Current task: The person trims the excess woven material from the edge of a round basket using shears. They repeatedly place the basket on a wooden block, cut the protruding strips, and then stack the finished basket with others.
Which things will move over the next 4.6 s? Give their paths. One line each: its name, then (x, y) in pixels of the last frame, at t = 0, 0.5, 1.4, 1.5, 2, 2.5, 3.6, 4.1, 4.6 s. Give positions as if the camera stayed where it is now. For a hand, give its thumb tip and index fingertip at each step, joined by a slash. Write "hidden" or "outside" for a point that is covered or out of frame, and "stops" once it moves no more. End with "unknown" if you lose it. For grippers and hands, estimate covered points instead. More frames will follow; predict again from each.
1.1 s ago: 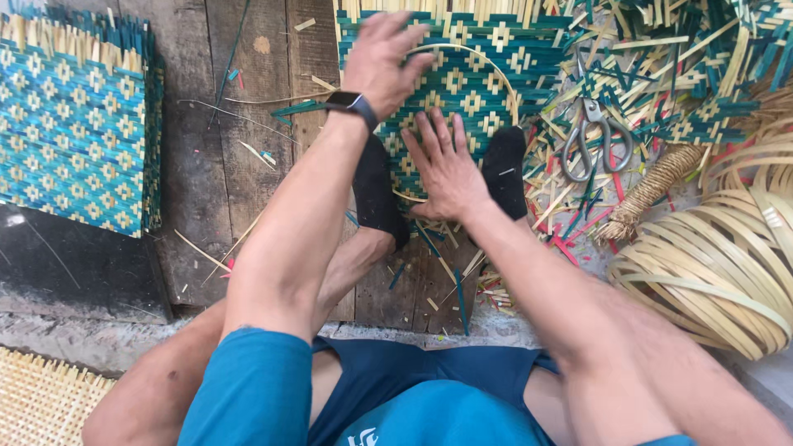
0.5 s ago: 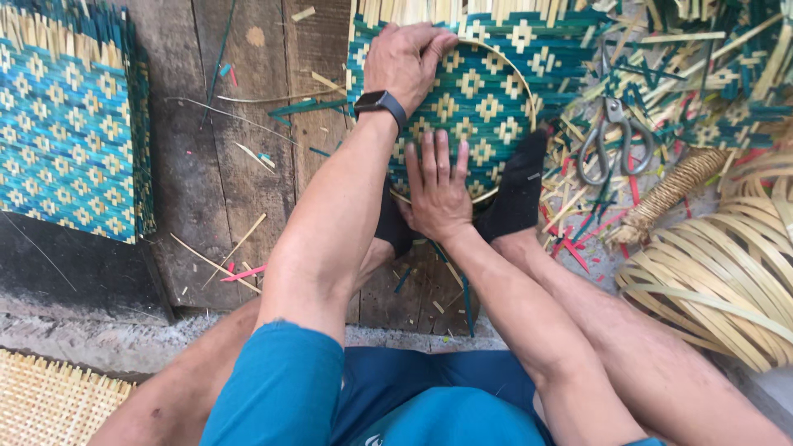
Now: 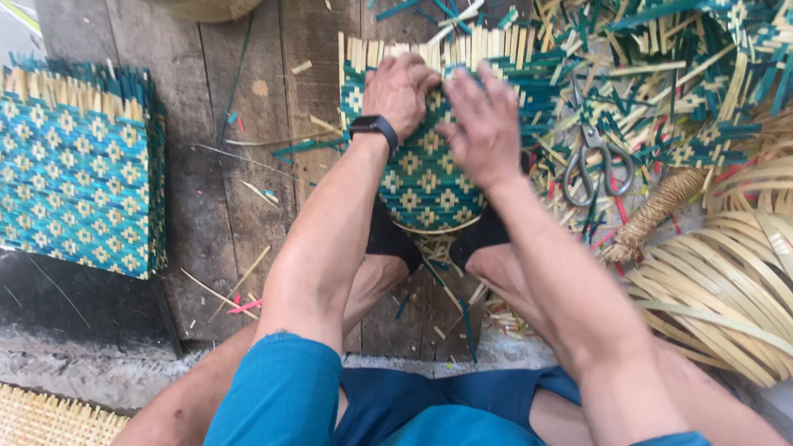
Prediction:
teal and cream woven basket piece with bamboo hoop: (434, 155) (446, 159) (440, 171) (434, 167) (437, 167) (441, 169) (443, 167) (457, 167) (460, 176)
left hand: (436, 79)/(435, 80) (447, 75)/(433, 85) (389, 108)/(378, 97) (380, 118)/(373, 112) (369, 130)/(363, 136) (371, 131)/(356, 134) (351, 137)/(362, 134) (353, 143)/(370, 139) (500, 178)/(427, 122)
right hand: (439, 133)/(447, 98) (515, 78)/(514, 79) (394, 94)/(423, 90) (386, 99)/(425, 94) (383, 100)/(428, 99) (450, 85)/(472, 62) (512, 163)/(522, 165) (578, 155)/(550, 152) (595, 171)/(585, 169)

